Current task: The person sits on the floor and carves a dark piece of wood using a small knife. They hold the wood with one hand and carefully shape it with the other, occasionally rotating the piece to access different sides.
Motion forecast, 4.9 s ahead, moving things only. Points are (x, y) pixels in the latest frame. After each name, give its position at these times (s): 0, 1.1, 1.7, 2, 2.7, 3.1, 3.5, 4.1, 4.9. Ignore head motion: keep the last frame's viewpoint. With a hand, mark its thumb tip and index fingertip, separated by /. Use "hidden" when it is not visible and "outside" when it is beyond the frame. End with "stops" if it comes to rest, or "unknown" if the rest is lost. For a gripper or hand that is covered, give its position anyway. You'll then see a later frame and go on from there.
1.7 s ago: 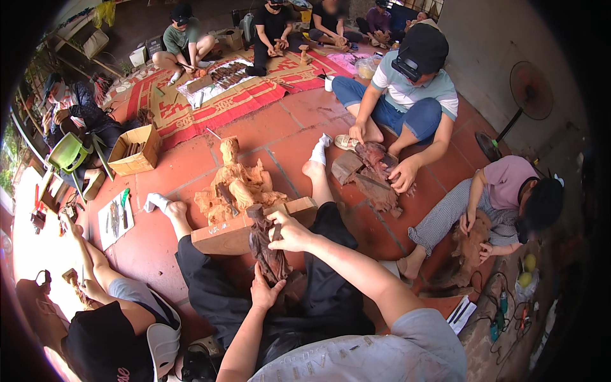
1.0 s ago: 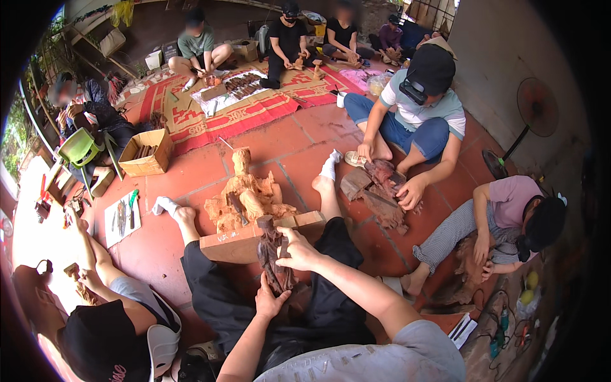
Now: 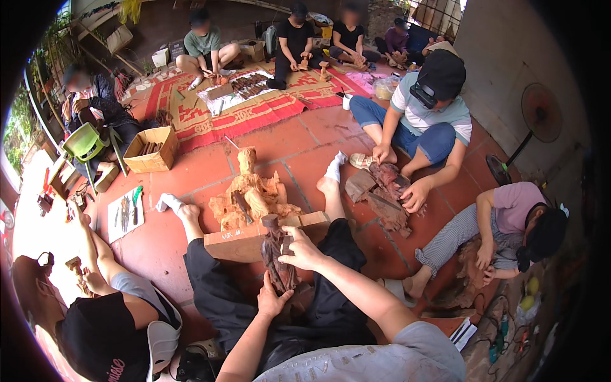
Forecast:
flat metal carving knife: (285, 245) (266, 154) (291, 238) (292, 244) (288, 255) (288, 258) (294, 255) (292, 237) (296, 234)
right hand: (282, 259)/(284, 248) (257, 150)/(259, 151) (285, 252)/(289, 246) (283, 256)/(287, 251) (283, 267)/(286, 262) (284, 268)/(287, 263) (287, 267)/(291, 262) (284, 251)/(288, 247) (288, 246)/(291, 242)

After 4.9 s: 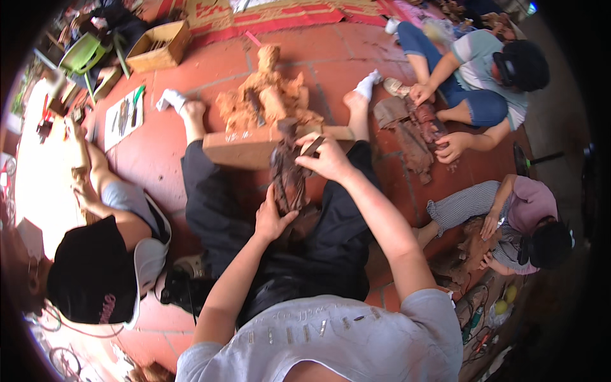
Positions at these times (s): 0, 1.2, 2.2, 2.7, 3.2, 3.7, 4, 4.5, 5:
flat metal carving knife: (312, 147) (326, 142) (318, 180) (318, 159) (317, 167) (311, 172) (305, 181) (313, 150) (303, 174)
right hand: (300, 160)/(304, 156) (309, 150)/(314, 149) (307, 185)/(310, 179) (303, 171)/(308, 168) (301, 176)/(305, 171) (299, 181)/(302, 176) (294, 186)/(298, 181) (299, 160)/(305, 160) (289, 185)/(294, 181)

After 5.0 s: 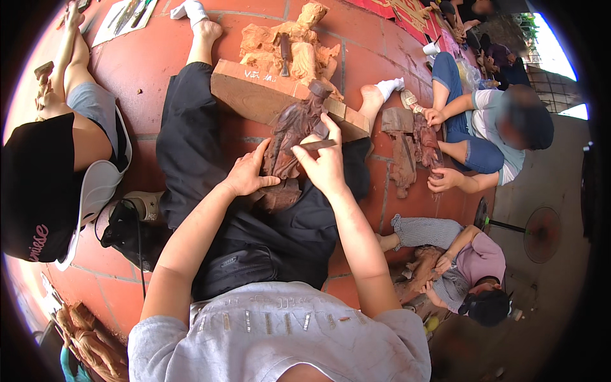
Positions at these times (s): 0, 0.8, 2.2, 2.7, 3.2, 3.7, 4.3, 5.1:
dark wooden figurine: (294, 136) (294, 135) (283, 128) (287, 114) (283, 108) (286, 109) (300, 111) (305, 117)
flat metal carving knife: (314, 145) (305, 156) (330, 121) (316, 187) (314, 182) (317, 183) (342, 230) (319, 236)
left hand: (279, 182)/(268, 137) (279, 185)/(270, 140) (268, 177)/(257, 135) (280, 160)/(254, 114) (283, 147)/(253, 114) (283, 149)/(256, 115) (305, 155)/(277, 121) (298, 156)/(283, 122)
right hand: (294, 149)/(302, 148) (294, 159)/(302, 154) (313, 123)/(320, 122) (309, 184)/(307, 182) (307, 180)/(304, 179) (308, 186)/(309, 179) (337, 225)/(337, 221) (322, 227)/(306, 237)

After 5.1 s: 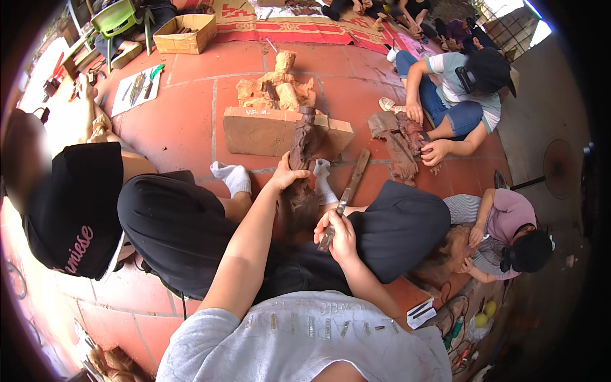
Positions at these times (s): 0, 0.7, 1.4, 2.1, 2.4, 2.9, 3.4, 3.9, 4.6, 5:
flat metal carving knife: (335, 220) (436, 165) (339, 129) (331, 128) (325, 129) (331, 131) (325, 132) (325, 128) (318, 129) (315, 132)
left hand: (305, 173)/(288, 152) (312, 176)/(289, 152) (319, 179)/(292, 157) (314, 182)/(289, 158) stops
right hand: (334, 210)/(324, 224) (420, 154)/(419, 151) (316, 139)/(321, 135) (311, 141)/(316, 139) (309, 142)/(314, 142) (311, 145)/(314, 142) (308, 143)/(311, 142) (307, 142)/(312, 140) (304, 141)/(309, 141) (304, 136)/(311, 137)

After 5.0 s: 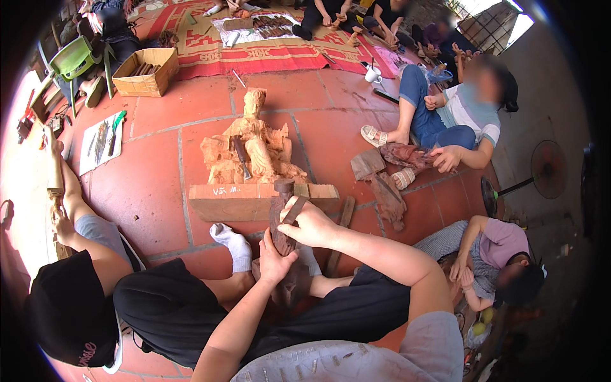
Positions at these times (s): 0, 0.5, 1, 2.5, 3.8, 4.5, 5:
flat metal carving knife: (293, 212) (306, 192) (349, 143) (282, 175) (279, 169) (282, 171) (285, 170)
right hand: (281, 220)/(289, 218) (288, 214)/(293, 214) (323, 156)/(328, 158) (281, 189)/(287, 183) stops

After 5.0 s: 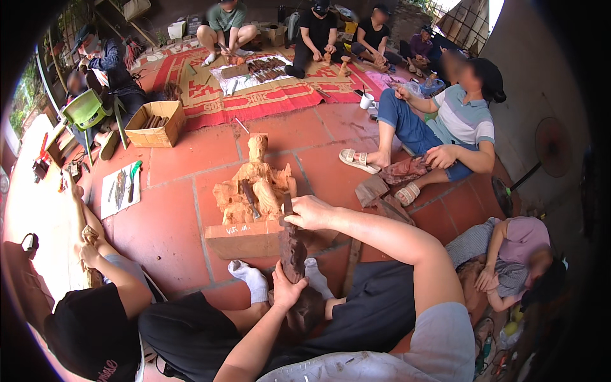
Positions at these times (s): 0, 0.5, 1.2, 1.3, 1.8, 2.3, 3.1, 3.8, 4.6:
flat metal carving knife: (288, 206) (295, 202) (293, 196) (297, 196) (294, 197) (304, 201) (309, 191) (309, 199) (297, 205)
right hand: (287, 221)/(292, 216) (291, 220)/(294, 215) (289, 217)/(296, 214) (292, 217)/(297, 213) (290, 215)/(294, 212) (296, 216)/(299, 213) (298, 215)/(300, 211) (296, 217)/(299, 215) (291, 219)/(293, 216)

